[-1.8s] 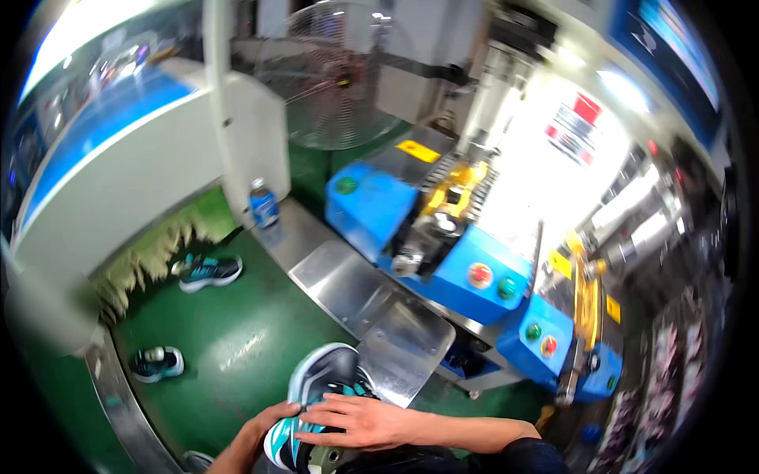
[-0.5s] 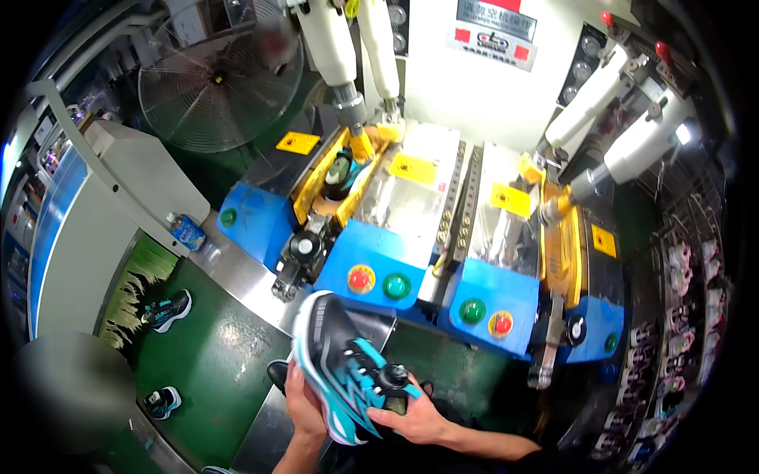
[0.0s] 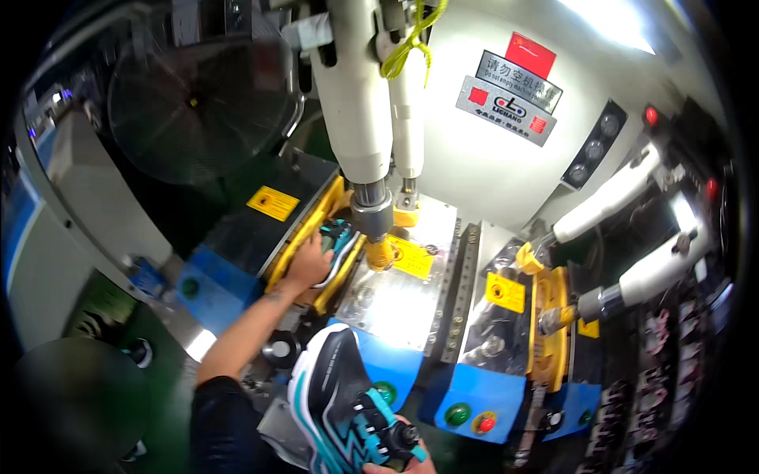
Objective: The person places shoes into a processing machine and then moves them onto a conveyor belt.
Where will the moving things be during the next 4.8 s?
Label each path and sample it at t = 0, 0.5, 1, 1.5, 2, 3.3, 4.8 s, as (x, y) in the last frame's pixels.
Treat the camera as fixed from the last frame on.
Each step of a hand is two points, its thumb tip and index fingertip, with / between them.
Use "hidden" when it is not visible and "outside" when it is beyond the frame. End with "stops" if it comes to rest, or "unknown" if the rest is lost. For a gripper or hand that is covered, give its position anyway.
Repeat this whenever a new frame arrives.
black and teal sneaker: (346, 409) (325, 301) (342, 253) (337, 239) stops
black and teal sneaker: (334, 246) (220, 276) (190, 397) (208, 405) outside hidden hidden
left hand: (332, 253)/(315, 231) (199, 322)/(204, 306) (199, 449)/(191, 438) (204, 441)/(204, 424) outside unknown
right hand: (367, 468)/(391, 421) (345, 308)/(344, 307) (334, 249)/(361, 240) (340, 363)/(351, 319) outside/(321, 468) unknown

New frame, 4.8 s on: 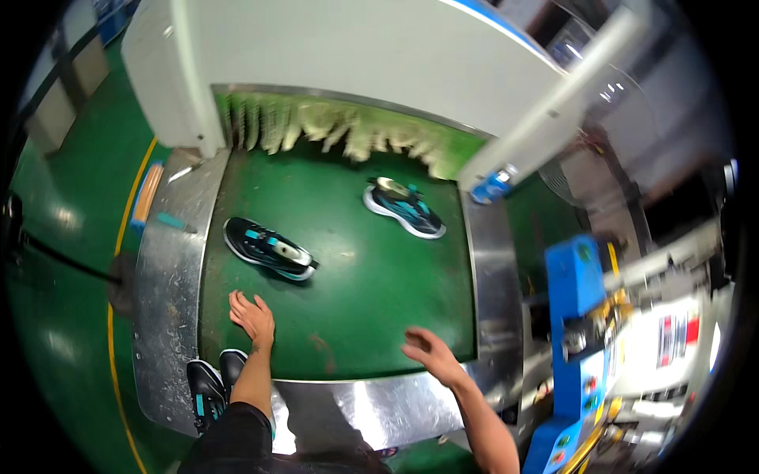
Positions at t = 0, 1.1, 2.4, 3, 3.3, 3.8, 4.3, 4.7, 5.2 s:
black and teal sneaker: (270, 249) (536, 428) (556, 406) (564, 407) (562, 409) (565, 415) (562, 422) (582, 417) (591, 383)
left hand: (256, 299)/(242, 291) (496, 432)/(492, 383) (507, 396)/(500, 379) (519, 399)/(507, 379) (521, 401)/(510, 382) (530, 415)/(517, 391) (530, 423)/(519, 407) (578, 342)/(575, 316) (597, 294)/(594, 287)
right hand: (403, 350)/(410, 332) (486, 455)/(508, 421) (529, 454)/(553, 419) (541, 462)/(561, 424) (538, 462)/(559, 425) (537, 468)/(560, 428) (539, 467)/(564, 431) (564, 444)/(563, 428) (582, 410)/(579, 400)

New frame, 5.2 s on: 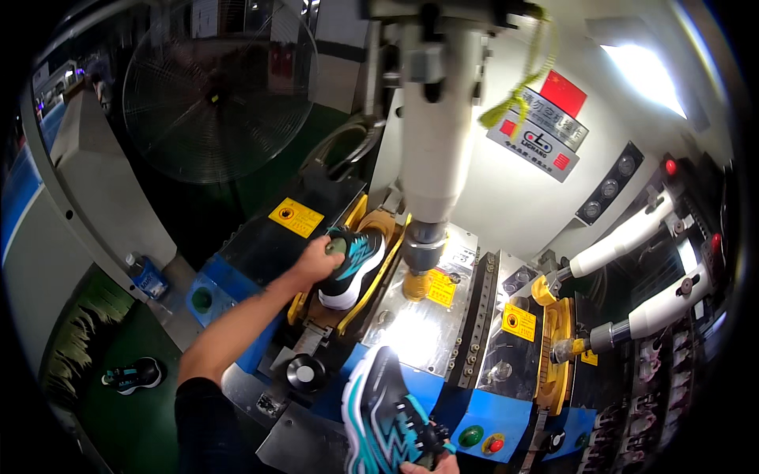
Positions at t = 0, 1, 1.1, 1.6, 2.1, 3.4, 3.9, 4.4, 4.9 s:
black and teal sneaker: (352, 263) (267, 430) (274, 436) (280, 458) outside hidden hidden hidden hidden
black and teal sneaker: (389, 421) (354, 270) (354, 267) (348, 272) stops
left hand: (342, 257)/(338, 246) (266, 473)/(243, 464) (275, 472)/(249, 458) (296, 468)/(270, 454) outside outside unknown
right hand: (399, 467)/(414, 429) (347, 263)/(378, 245) (341, 260)/(375, 242) (382, 438)/(394, 404) outside outside unknown

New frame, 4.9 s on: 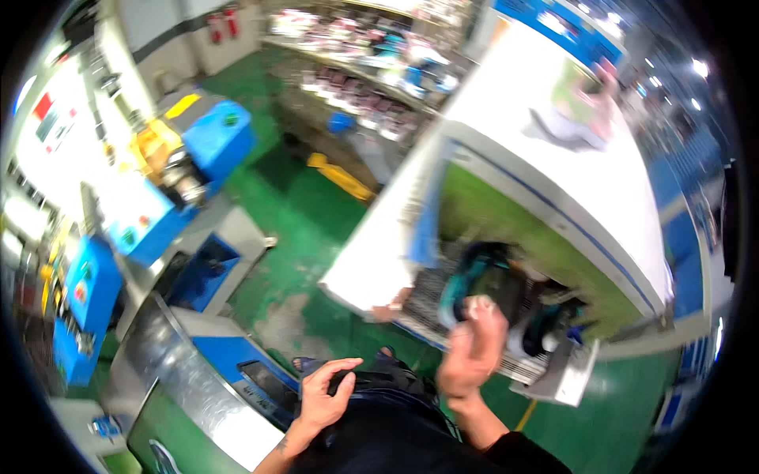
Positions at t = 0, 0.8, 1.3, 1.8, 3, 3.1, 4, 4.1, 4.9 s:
black and teal sneaker: (69, 248) (69, 248) (69, 248) (69, 248) (69, 248) (69, 248) (69, 248) (69, 248) (93, 249)
black and teal sneaker: (163, 457) (190, 462) (236, 427) (213, 403) (159, 349) (157, 349) (146, 324) (148, 321) (115, 263)
left hand: (352, 376)/(354, 365) outside outside (232, 416)/(221, 396) (180, 362)/(169, 346) (176, 361)/(167, 346) (163, 329)/(152, 323) (163, 328)/(157, 324) (98, 256)/(92, 260)
right hand: (460, 329)/(471, 313) outside (240, 445)/(224, 425) (247, 390)/(207, 365) (193, 346)/(151, 309) (191, 345)/(149, 309) (191, 313)/(148, 286) (182, 313)/(151, 283) (143, 278)/(140, 242)

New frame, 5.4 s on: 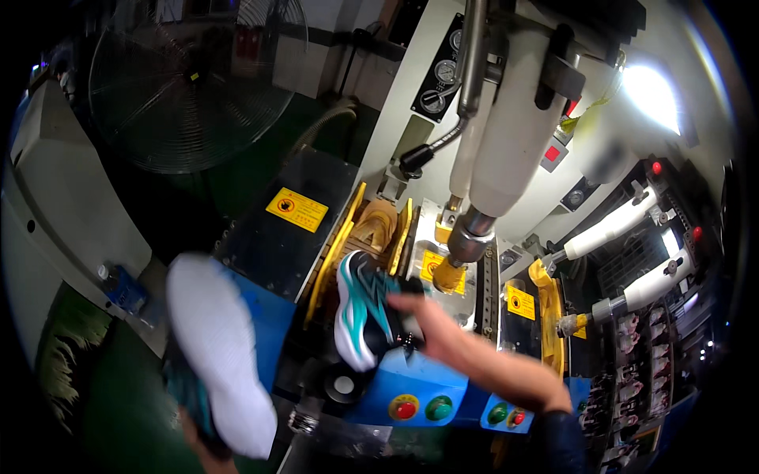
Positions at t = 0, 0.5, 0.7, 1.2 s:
black and teal sneaker: (216, 355) (232, 444) (275, 445) (309, 460)
black and teal sneaker: (374, 310) (363, 258) (360, 262) (362, 276)
left hand: (191, 410)/(192, 388) outside/(224, 468) outside outside/(288, 466)
right hand: (391, 298)/(378, 303) (355, 259)/(383, 239) (352, 259)/(382, 239) (380, 387)/(388, 338)

